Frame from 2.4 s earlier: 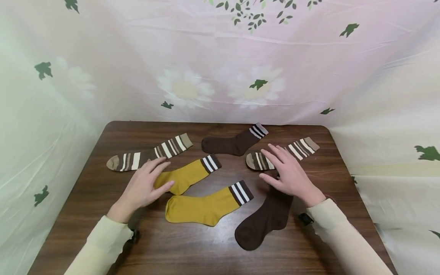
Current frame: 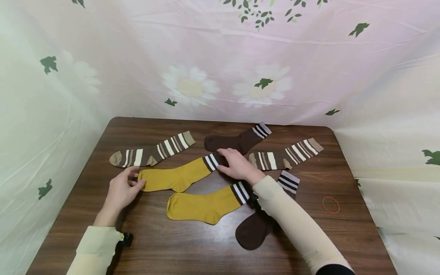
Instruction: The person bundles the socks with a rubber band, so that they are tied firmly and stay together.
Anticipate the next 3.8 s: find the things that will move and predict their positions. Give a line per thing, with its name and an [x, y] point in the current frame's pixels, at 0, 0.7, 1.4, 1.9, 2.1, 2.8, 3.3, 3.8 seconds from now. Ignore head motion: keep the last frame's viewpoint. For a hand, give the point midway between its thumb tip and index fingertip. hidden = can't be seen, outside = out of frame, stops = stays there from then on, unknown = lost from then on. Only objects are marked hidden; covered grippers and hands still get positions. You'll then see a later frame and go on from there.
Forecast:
right hand: [220, 159] [218, 159] [219, 160] [220, 161] [218, 160] [221, 157] [225, 154] [234, 152]

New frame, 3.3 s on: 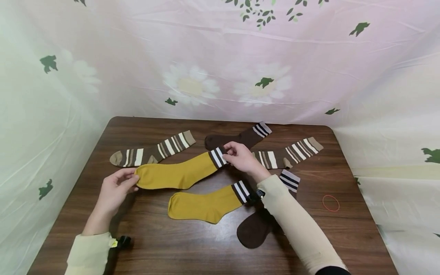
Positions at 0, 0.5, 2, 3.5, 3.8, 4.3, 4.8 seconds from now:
yellow sock with striped cuff: [184, 173] [188, 173] [212, 200] [212, 204] [209, 202] [206, 200] [205, 199]
left hand: [139, 175] [144, 176] [168, 200] [169, 203] [166, 200] [162, 198] [161, 200]
right hand: [225, 153] [234, 151] [257, 177] [254, 184] [251, 181] [247, 178] [246, 175]

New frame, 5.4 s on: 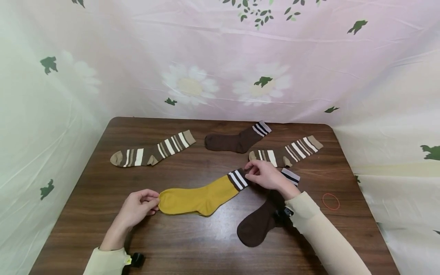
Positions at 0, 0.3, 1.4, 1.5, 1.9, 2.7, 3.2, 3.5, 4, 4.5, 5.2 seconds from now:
yellow sock with striped cuff: [205, 199] [216, 202] stops
dark brown sock with grey striped cuff: [270, 211] [270, 211] [270, 211] [270, 211] [270, 211] [275, 210] [276, 210] [275, 210] [270, 209] [259, 204] [233, 196]
left hand: [161, 201] [160, 196] [209, 216] [215, 220] [234, 229] [248, 228] [248, 233] [246, 233] [239, 227] [227, 220] [194, 201]
right hand: [249, 174] [253, 174] [281, 168] [284, 167] [292, 168] [295, 173] [293, 177] [292, 179] [292, 179] [290, 176] [275, 173]

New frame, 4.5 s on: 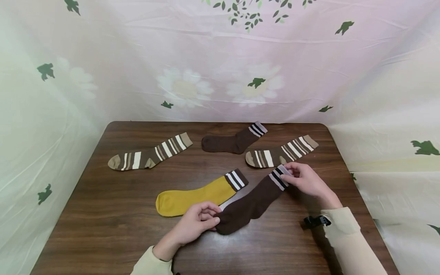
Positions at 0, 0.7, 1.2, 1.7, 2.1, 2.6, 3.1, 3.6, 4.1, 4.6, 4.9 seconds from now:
dark brown sock with grey striped cuff: [255, 203] [229, 196] [210, 194] [203, 196] stops
left hand: [224, 219] [190, 201] [169, 196] [160, 197] [158, 199] [158, 196] [158, 198] [164, 204] [167, 202] [192, 204] [194, 210]
right hand: [286, 175] [271, 172] [253, 172] [246, 173] [244, 176] [243, 178] [243, 177] [244, 178] [244, 176] [233, 184] [235, 187]

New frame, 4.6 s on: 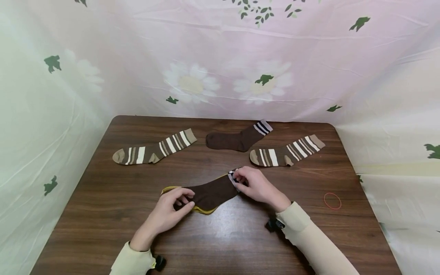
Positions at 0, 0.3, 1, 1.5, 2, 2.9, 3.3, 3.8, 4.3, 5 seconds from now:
dark brown sock with grey striped cuff: [241, 140] [241, 140] [241, 140] [241, 140] [241, 140] [240, 140] [240, 140] [240, 143] [239, 147] [237, 149]
left hand: [195, 202] [197, 207] [196, 202] [199, 181] [207, 156] [211, 139] [212, 137] [212, 143] [212, 146] [209, 146]
right hand: [237, 183] [238, 186] [244, 183] [255, 164] [269, 141] [274, 126] [272, 125] [271, 129] [268, 134] [269, 135]

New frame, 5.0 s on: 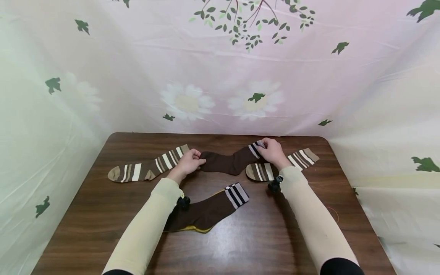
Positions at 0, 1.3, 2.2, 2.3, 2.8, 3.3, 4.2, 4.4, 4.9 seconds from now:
dark brown sock with grey striped cuff: [233, 163] [219, 169] [204, 195] [203, 199] [200, 207] [202, 211] stops
left hand: [206, 160] [183, 168] [165, 193] [164, 195] [161, 206] [163, 213] [162, 217] [161, 219] [159, 220]
right hand: [264, 148] [258, 149] [244, 175] [244, 178] [242, 184] [243, 188] stops

